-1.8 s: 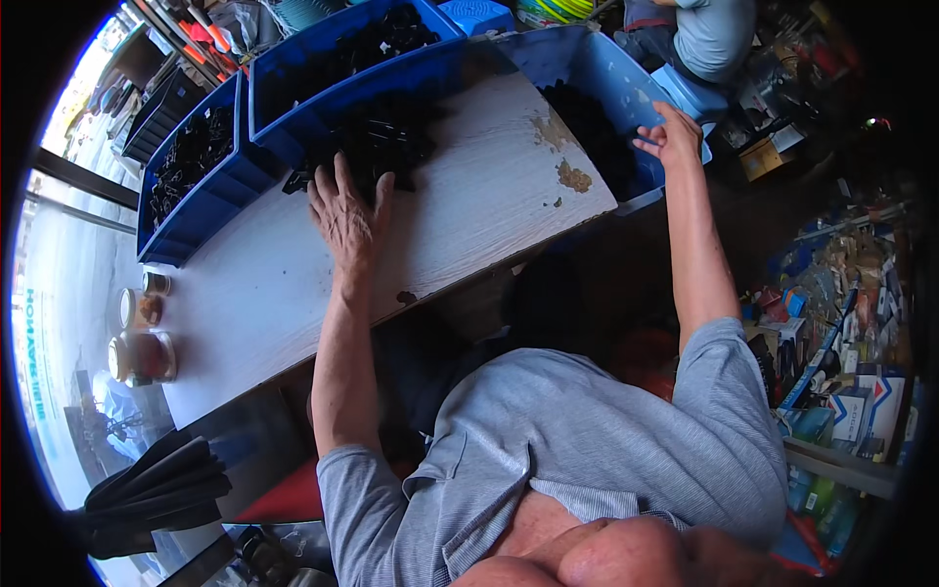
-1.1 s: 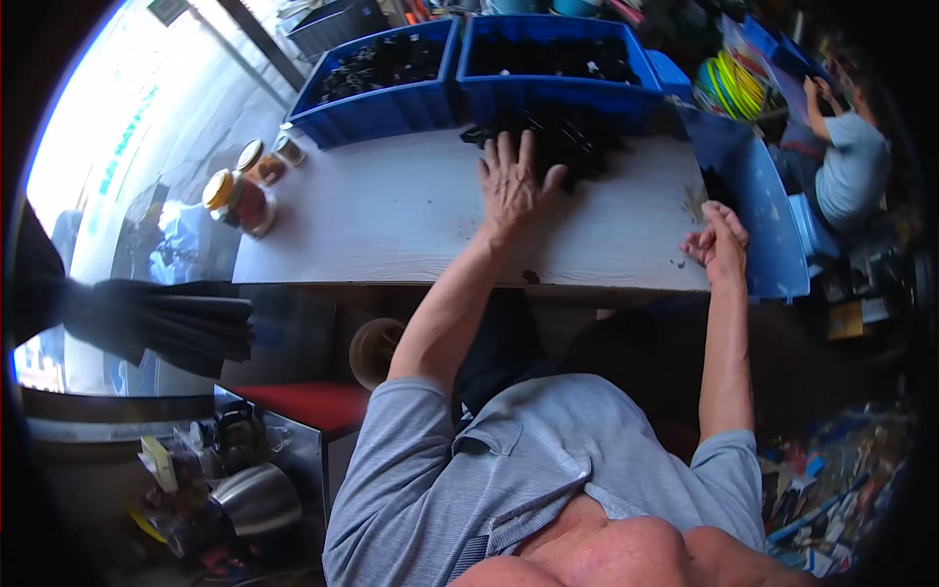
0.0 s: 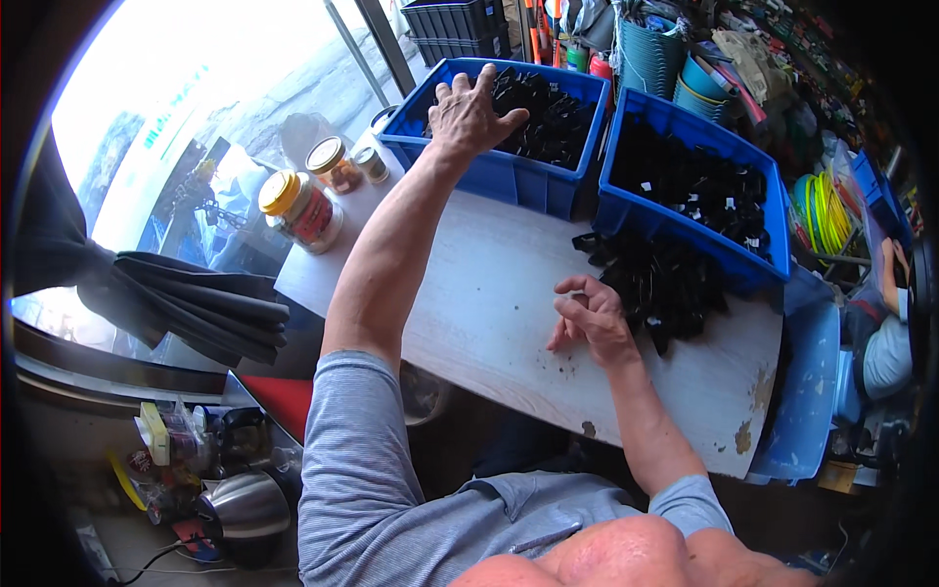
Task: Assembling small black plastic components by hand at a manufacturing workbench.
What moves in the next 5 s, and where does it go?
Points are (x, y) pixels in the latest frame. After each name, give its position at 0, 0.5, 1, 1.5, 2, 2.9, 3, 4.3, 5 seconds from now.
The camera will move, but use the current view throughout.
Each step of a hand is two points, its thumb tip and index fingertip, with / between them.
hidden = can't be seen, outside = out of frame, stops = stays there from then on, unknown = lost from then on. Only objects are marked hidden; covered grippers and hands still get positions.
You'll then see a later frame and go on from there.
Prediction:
handful of black plastic clips: hidden hidden (501, 98) (499, 97) (491, 94) (476, 89) (473, 86) (492, 215) (492, 215)
left hand: (527, 116)/(488, 65) (521, 120)/(501, 86) (515, 115)/(502, 89) (519, 106)/(506, 90) (511, 109)/(511, 100) (484, 82)/(481, 75) (481, 77)/(479, 70) (520, 154)/(494, 106) (528, 130)/(508, 108)

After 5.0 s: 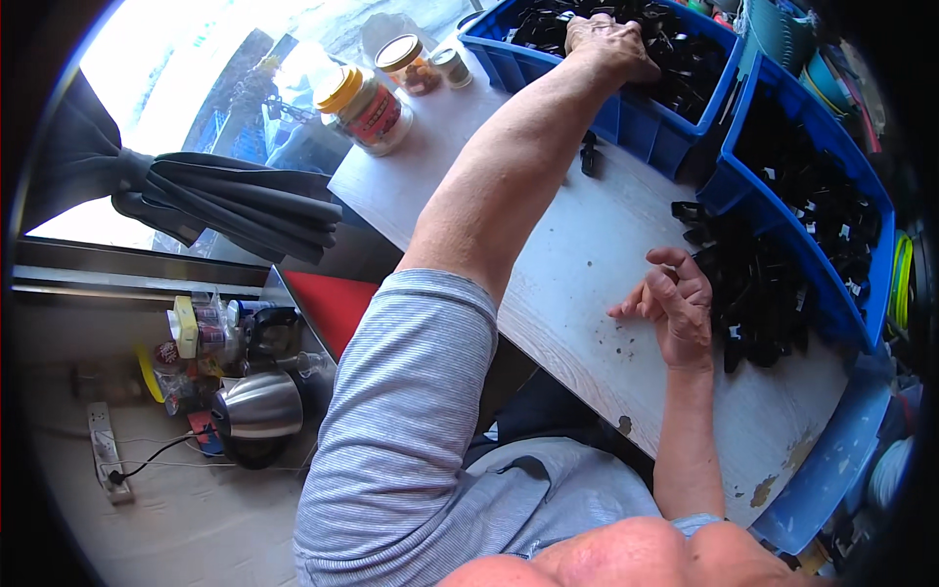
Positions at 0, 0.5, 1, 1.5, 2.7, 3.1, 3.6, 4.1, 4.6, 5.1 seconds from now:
handful of black plastic clips: hidden hidden (645, 38) (632, 8) (563, 125) (582, 135) hidden hidden hidden hidden
left hand: (650, 70)/(630, 40) (637, 56)/(622, 50) (631, 48)/(620, 34) (640, 23)/(619, 6) (579, 129)/(563, 104) (569, 76)/(547, 46) (589, 46)/outside (587, 38)/(583, 12) (581, 40)/(584, 19) (589, 32)/(586, 14)

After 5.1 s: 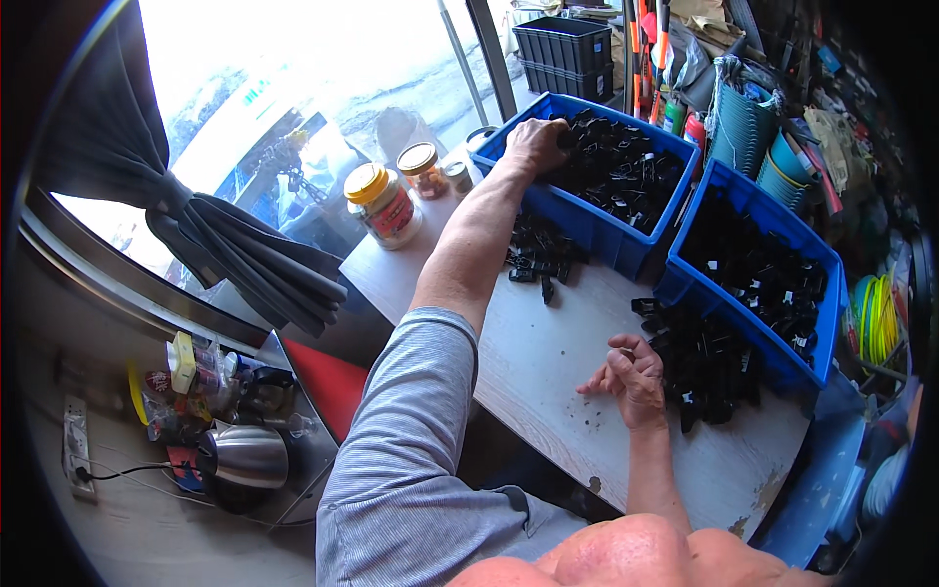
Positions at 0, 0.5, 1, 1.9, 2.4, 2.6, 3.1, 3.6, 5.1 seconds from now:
handful of black plastic clips: (566, 138) (561, 123) (507, 169) hidden hidden hidden hidden hidden hidden
handful of black plastic clips: hidden hidden hidden hidden hidden hidden (599, 157) (600, 153) (550, 229)
left hand: (566, 150)/(566, 134) (571, 132)/(561, 108) (524, 164)/(509, 147) (553, 200)/(537, 173) (602, 182)/(590, 147) (595, 176)/(587, 149) (593, 175)/(593, 151) (602, 173)/(594, 149) (558, 230)/(539, 197)

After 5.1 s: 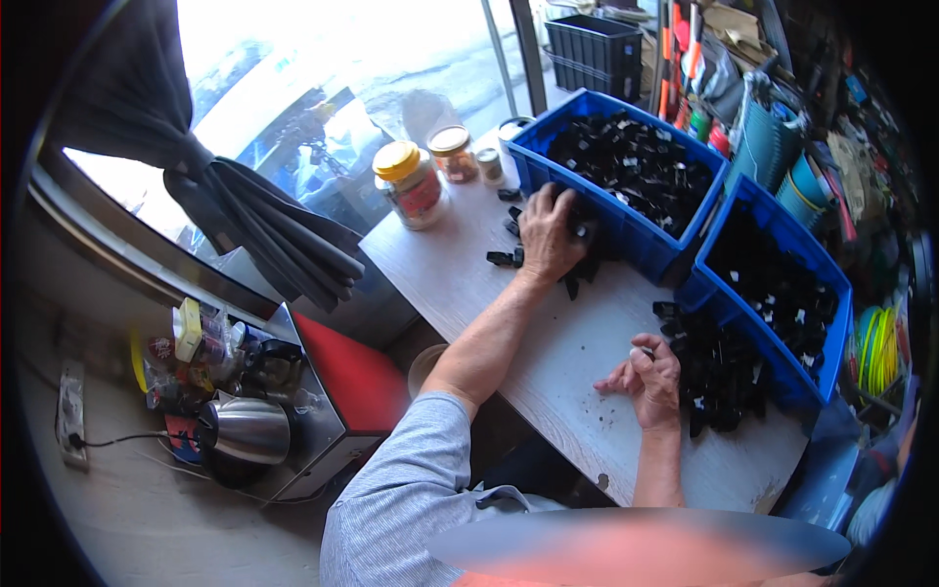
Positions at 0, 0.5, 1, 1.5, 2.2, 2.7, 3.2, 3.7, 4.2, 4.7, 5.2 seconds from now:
handful of black plastic clips: hidden hidden hidden hidden hidden (618, 139) (605, 117) (538, 181) (561, 222) hidden hidden
left hand: (584, 223)/(569, 189) (603, 198)/(591, 166) (650, 149)/(630, 101) (633, 154)/(622, 122) (621, 155)/(614, 128) (617, 153)/(615, 131) (616, 129)/(605, 116) (560, 182)/(545, 165) (579, 227)/(569, 188) (684, 203)/(681, 149) (653, 183)/(653, 153)

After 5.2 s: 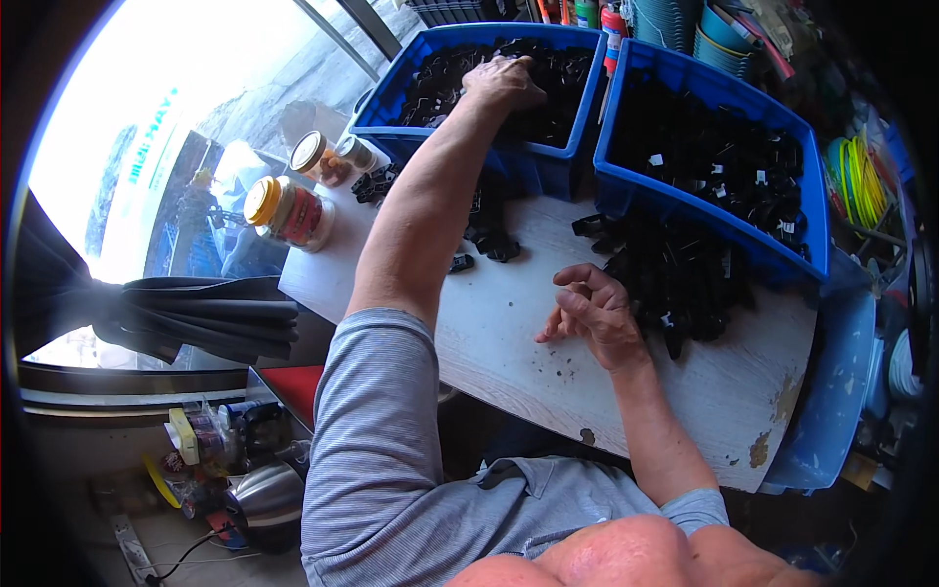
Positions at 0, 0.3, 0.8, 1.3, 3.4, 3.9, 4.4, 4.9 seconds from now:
handful of black plastic clips: hidden (535, 71) (505, 48) (424, 125) hidden hidden hidden hidden
handful of black plastic clips: hidden hidden hidden hidden (542, 84) (446, 67) (461, 180) hidden
left hand: (539, 94)/(529, 62) (544, 89)/(530, 54) (528, 62)/(506, 39) (452, 120)/(428, 95) (546, 107)/(543, 74) (469, 73)/(456, 50) (481, 173)/(451, 146) (519, 119)/(478, 78)

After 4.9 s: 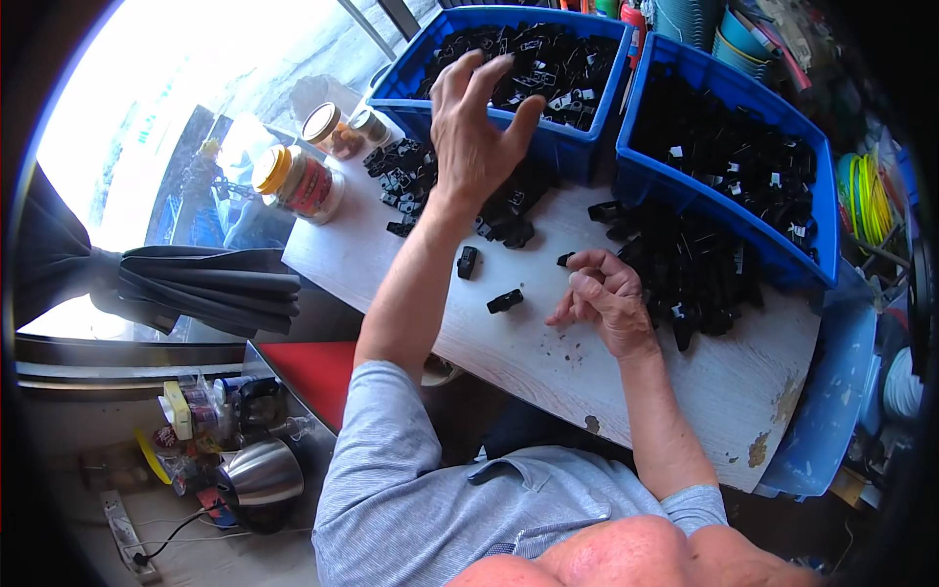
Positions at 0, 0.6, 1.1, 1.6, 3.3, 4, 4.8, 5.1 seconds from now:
handful of black plastic clips: hidden hidden hidden hidden hidden (560, 78) (479, 34) (431, 124)
left hand: (539, 101)/(500, 57) (580, 67)/(560, 37) (564, 75)/(556, 51) (558, 63)/(551, 48) (543, 110)/(527, 60) (546, 94)/(556, 68) (493, 36)/(486, 15) (446, 121)/(430, 92)

